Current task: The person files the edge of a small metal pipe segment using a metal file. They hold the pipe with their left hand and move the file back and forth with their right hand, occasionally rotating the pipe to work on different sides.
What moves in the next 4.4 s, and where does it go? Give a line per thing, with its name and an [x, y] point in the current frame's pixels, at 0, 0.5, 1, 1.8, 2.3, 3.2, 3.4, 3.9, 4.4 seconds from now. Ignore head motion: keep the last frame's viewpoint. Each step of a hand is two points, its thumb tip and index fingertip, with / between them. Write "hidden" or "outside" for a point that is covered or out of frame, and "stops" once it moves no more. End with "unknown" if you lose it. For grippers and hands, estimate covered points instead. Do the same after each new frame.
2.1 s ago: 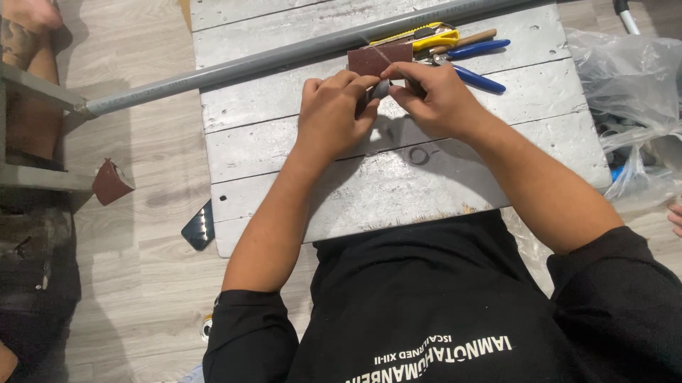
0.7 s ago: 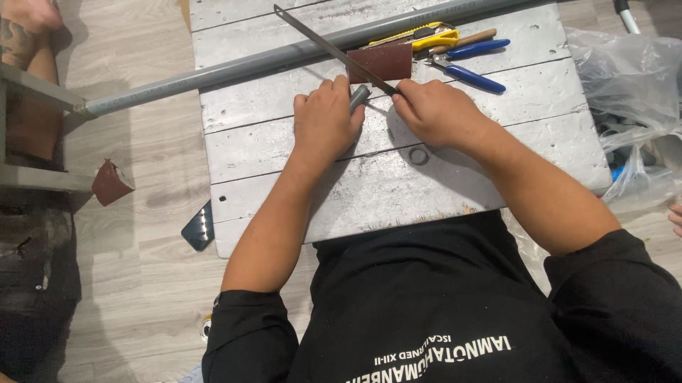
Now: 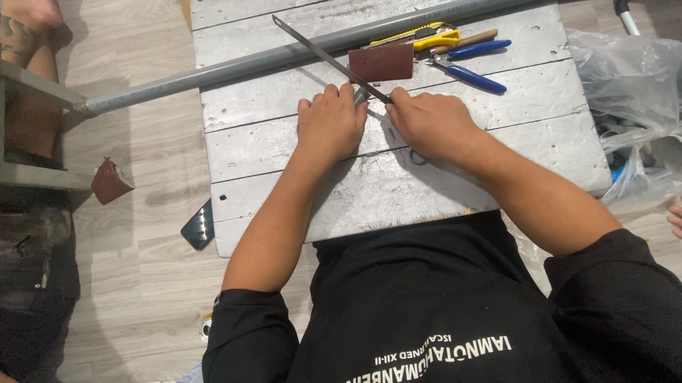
short gray pipe segment: [358, 99] [358, 99] [358, 99] [358, 100] [358, 99] [359, 100] [359, 99] [376, 91] [379, 90]
long thin metal file blade with black grip: [335, 63] [334, 64] [335, 63] [335, 66] [333, 63] [334, 62] [336, 55] [392, 28] [390, 28]
left hand: [365, 105]/[348, 102] [364, 104]/[348, 100] [362, 104]/[349, 100] [360, 103]/[348, 100] [361, 103]/[349, 100] [360, 103]/[350, 101] [360, 103]/[349, 100] [381, 97]/[371, 103] [382, 97]/[371, 90]
right hand: [391, 106]/[403, 113] [391, 107]/[403, 112] [389, 107]/[403, 112] [392, 104]/[405, 113] [389, 105]/[403, 114] [389, 106]/[401, 115] [390, 103]/[403, 110] [398, 74]/[417, 94] [399, 81]/[405, 93]

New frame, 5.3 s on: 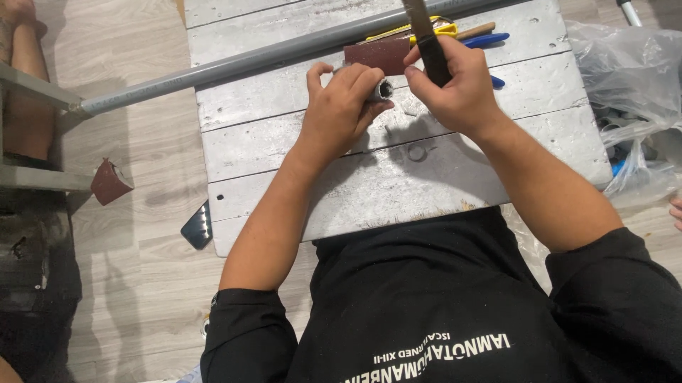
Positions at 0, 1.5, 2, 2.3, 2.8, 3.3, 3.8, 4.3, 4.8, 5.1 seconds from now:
short gray pipe segment: [377, 90] [372, 85] [354, 72] [355, 73] [361, 86] [381, 109] [382, 108] [380, 107] [364, 105] [357, 123]
long thin metal file blade with black grip: [419, 19] [388, 26] [470, 10] [446, 11] [424, 17] [375, 21] [364, 25] [368, 21] [336, 39] [328, 67]
left hand: [393, 98]/[379, 85] [382, 98]/[380, 77] [363, 81]/[355, 66] [363, 80]/[361, 66] [378, 90]/[367, 75] [393, 113]/[385, 99] [390, 117]/[387, 92] [388, 114]/[376, 97] [371, 109]/[354, 105] [357, 132]/[347, 120]
right hand: [408, 69]/[410, 67] [394, 81]/[399, 92] [440, 25]/[440, 37] [418, 48]/[431, 55] [418, 60]/[416, 56] [387, 91]/[402, 91] [393, 87]/[415, 106] [392, 84]/[412, 102] [397, 91]/[405, 103] [388, 112]/[402, 122]

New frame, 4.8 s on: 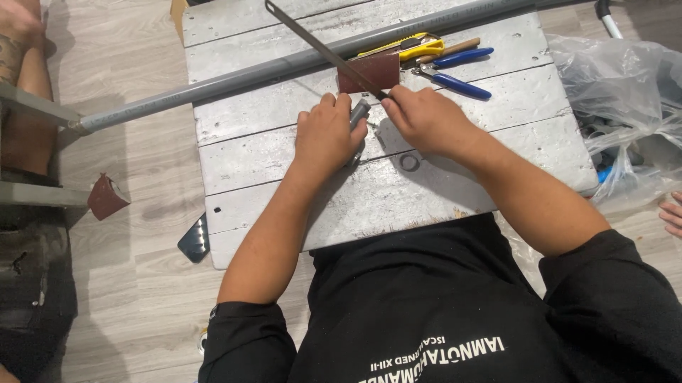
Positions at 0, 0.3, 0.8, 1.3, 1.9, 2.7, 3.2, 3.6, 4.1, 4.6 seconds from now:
short gray pipe segment: [357, 116] [351, 133] [336, 140] [336, 137] [336, 137] [334, 137] [335, 136] [340, 137] [338, 135] [335, 134]
long thin metal file blade with black grip: [328, 54] [321, 81] [317, 113] [332, 120] [328, 118] [337, 126] [323, 117] [341, 126] [334, 123] [329, 118]
left hand: [364, 120]/[347, 116] [351, 142]/[341, 131] [337, 141]/[328, 142] [337, 140]/[329, 141] [338, 141]/[328, 141] [336, 143]/[327, 143] [337, 143]/[327, 143] [342, 143]/[332, 145] [343, 144]/[333, 146] [340, 137]/[330, 142]
right hand: [388, 102]/[396, 113] [379, 123]/[393, 132] [375, 154]/[388, 158] [397, 173]/[407, 177] [389, 162]/[398, 165] [401, 168]/[414, 168] [380, 159]/[392, 158] [407, 170]/[418, 169] [392, 173]/[406, 170] [381, 156]/[394, 155]

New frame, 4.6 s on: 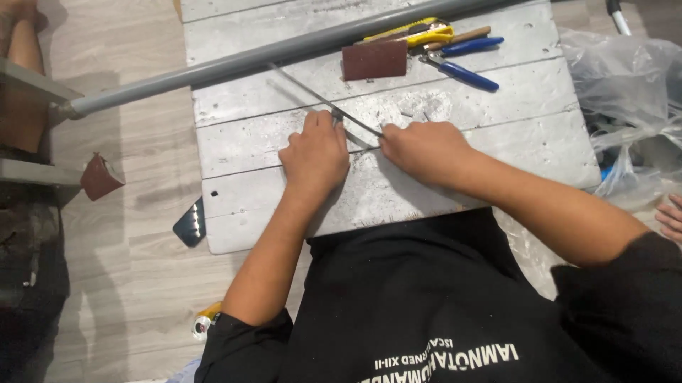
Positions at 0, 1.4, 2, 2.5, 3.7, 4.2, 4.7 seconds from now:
short gray pipe segment: [336, 121] [335, 126] [351, 121] [342, 124] stops
long thin metal file blade with black grip: [329, 104] [339, 112] [350, 104] [353, 99] [352, 110] [349, 110] [327, 100]
left hand: [340, 125]/[330, 130] [338, 131]/[325, 136] [355, 128]/[338, 133] [349, 123]/[328, 134] [344, 137]/[330, 128] [341, 123]/[332, 129] [343, 123]/[333, 129]
right hand: [382, 145]/[396, 144] [403, 145]/[412, 143] [412, 146]/[416, 141] [408, 134]/[417, 144] [422, 144]/[429, 146] [412, 146]/[423, 147] [386, 135]/[392, 137]

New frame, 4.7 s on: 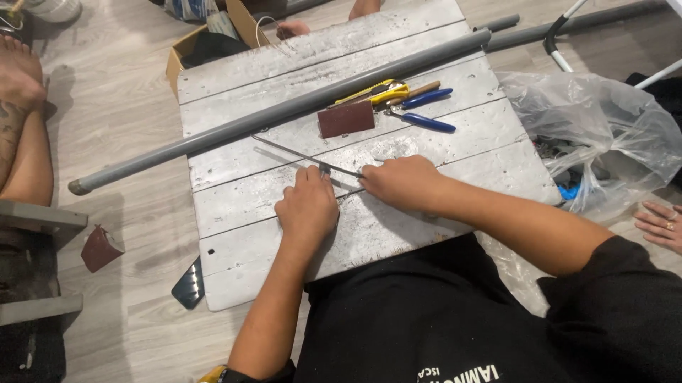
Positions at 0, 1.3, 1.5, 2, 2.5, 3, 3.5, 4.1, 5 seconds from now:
long thin metal file blade with black grip: [311, 159] [318, 158] [315, 157] [315, 157] [334, 168] [339, 169] [331, 168] [331, 168] [347, 169]
right hand: [365, 183]/[372, 184] [373, 186]/[377, 184] [371, 186]/[375, 184] [371, 187]/[374, 182] [393, 193]/[399, 191] [398, 194]/[405, 193] [388, 194]/[395, 194] [382, 189]/[399, 193] [399, 190]/[417, 193]

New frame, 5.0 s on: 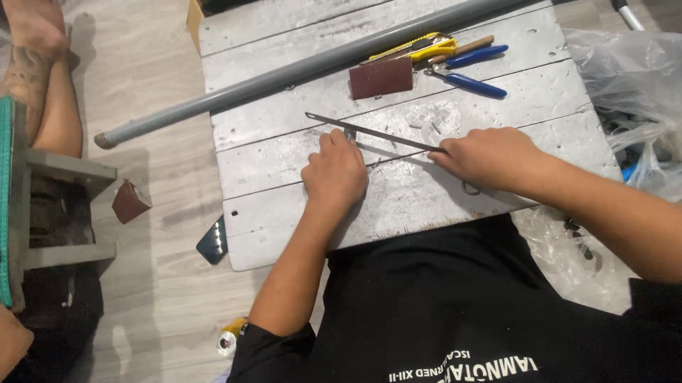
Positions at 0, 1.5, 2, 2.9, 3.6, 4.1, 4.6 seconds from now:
long thin metal file blade with black grip: [378, 134] [355, 129] [360, 125] [340, 123] [359, 133] [338, 125] [358, 129]
right hand: [437, 160]/[455, 164] [423, 157]/[428, 153] [424, 156]/[418, 149] [399, 151]/[400, 149] [421, 160]/[425, 158] [397, 159]/[402, 158] [422, 162]/[430, 161]

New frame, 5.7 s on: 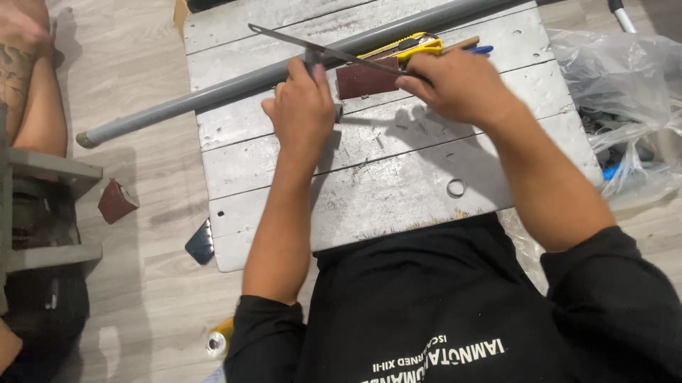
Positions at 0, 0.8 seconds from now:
short gray pipe segment: [317, 69] [352, 91]
left hand: [317, 67]/[311, 75] [363, 96]/[349, 83]

